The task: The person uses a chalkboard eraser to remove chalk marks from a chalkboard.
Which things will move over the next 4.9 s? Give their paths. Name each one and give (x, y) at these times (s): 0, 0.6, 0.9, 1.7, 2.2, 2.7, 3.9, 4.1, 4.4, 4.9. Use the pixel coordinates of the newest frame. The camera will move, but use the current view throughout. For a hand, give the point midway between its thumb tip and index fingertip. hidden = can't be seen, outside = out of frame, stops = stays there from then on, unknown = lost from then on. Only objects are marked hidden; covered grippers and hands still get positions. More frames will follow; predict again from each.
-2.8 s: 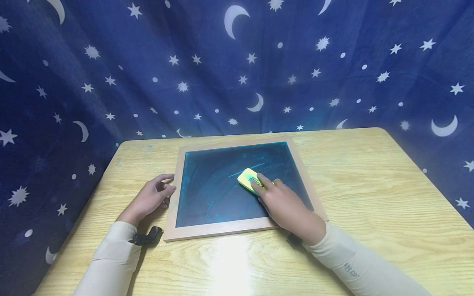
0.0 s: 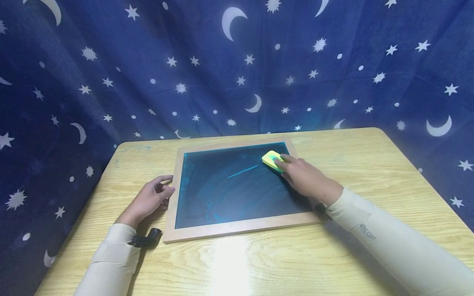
yellow chalkboard eraser: (275, 161) (268, 164) (259, 170) (238, 192) (239, 190) (245, 179) (270, 163) (269, 163) (265, 163) (252, 167)
right hand: (281, 168) (274, 171) (267, 177) (248, 202) (247, 199) (251, 185) (277, 171) (276, 170) (272, 170) (259, 174)

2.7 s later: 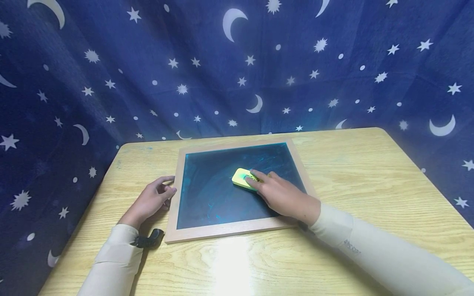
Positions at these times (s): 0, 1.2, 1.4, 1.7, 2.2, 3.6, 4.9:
yellow chalkboard eraser: (246, 179) (271, 163) (271, 163) (266, 164) (253, 168) (229, 188) (270, 169)
right hand: (253, 186) (278, 171) (277, 171) (273, 171) (260, 174) (239, 194) (277, 177)

